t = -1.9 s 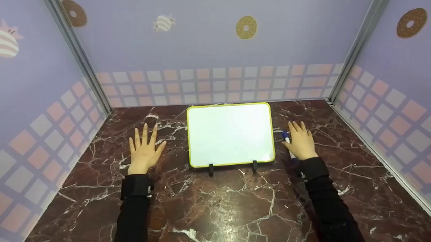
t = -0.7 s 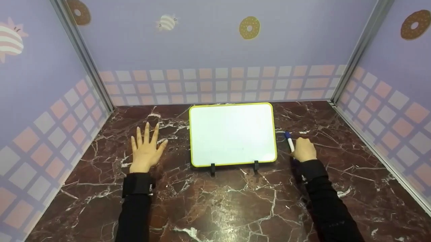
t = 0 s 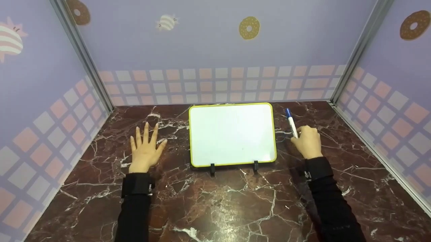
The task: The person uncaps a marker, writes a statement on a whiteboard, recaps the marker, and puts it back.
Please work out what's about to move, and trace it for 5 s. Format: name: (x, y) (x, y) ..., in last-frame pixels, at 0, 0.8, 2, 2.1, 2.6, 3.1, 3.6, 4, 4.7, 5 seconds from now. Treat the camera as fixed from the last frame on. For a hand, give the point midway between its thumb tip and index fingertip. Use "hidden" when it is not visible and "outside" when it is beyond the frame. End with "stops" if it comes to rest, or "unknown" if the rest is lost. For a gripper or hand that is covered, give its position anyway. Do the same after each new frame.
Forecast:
white marker with blue end: (294, 128) (247, 139) (235, 148) (235, 148) (238, 143) (238, 143) (237, 144) (237, 145) stops
blue marker cap: (288, 113) (229, 131) (217, 149) (217, 149) (204, 141) (163, 135) hidden hidden (167, 163) (167, 163)
left hand: (159, 130) (205, 132) (216, 147) (216, 146) (203, 138) (164, 132) (158, 150) (158, 154) (171, 132) (203, 131)
right hand: (292, 132) (253, 140) (240, 146) (241, 145) (245, 141) stops

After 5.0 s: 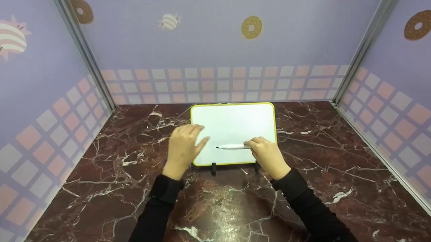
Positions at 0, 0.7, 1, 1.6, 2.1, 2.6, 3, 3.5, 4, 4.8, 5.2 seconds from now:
white marker with blue end: (237, 147) (235, 152) (235, 152) (240, 145) (241, 147) (246, 141) (241, 137) (224, 137) (218, 133) (221, 138) (220, 137)
left hand: (204, 130) (229, 151) (229, 152) (230, 147) (231, 150) (206, 126) (189, 132) (191, 137) stops
right hand: (246, 143) (240, 147) (239, 147) (246, 132) (237, 141) (246, 134) (239, 130) (214, 132) (210, 128) (212, 134) (212, 133)

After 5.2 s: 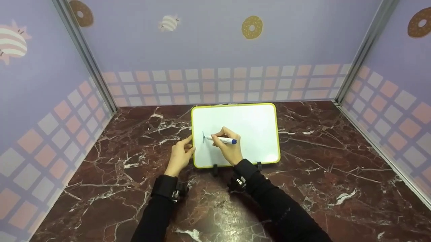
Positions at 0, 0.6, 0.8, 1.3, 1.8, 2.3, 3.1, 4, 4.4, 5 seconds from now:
white marker with blue end: (221, 139) (225, 136) (224, 135) (225, 142) (228, 141) (230, 140) (230, 142) (232, 135) (233, 139) (237, 138)
right hand: (213, 135) (216, 131) (215, 130) (216, 138) (219, 136) (221, 134) (221, 138) (223, 129) (224, 135) (228, 133)

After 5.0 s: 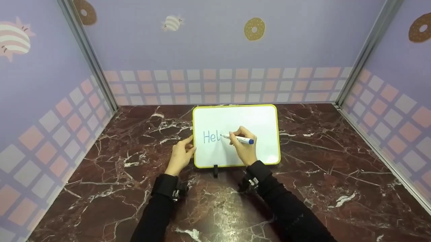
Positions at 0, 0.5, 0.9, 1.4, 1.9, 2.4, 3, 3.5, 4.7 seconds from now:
white marker with blue end: (238, 138) (237, 135) (239, 142) (244, 139) (243, 138) (243, 140) (253, 137) (255, 138) (258, 138)
right hand: (230, 133) (228, 130) (231, 137) (236, 134) (235, 133) (235, 136) (246, 131) (247, 133) (251, 133)

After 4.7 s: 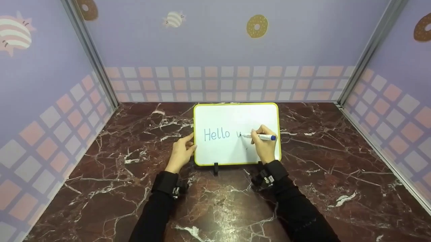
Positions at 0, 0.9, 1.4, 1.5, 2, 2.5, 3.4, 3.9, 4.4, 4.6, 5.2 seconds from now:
white marker with blue end: (259, 136) (267, 134) (265, 135) (267, 135) (265, 135) (271, 134) (271, 136) (274, 133) (275, 132) (275, 132) (279, 134)
right hand: (252, 132) (261, 129) (260, 130) (261, 130) (258, 130) (266, 129) (267, 131) (269, 128) (269, 126) (269, 126) (275, 130)

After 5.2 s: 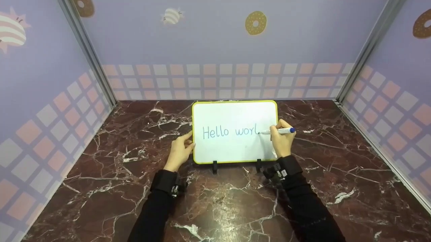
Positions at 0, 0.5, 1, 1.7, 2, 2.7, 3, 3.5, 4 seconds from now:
white marker with blue end: (277, 132) (280, 131) (280, 131) (281, 129) (282, 130) (288, 127) stops
right hand: (274, 128) (276, 126) (276, 126) (276, 124) (278, 126) (283, 122) (281, 123) (283, 125) (284, 126)

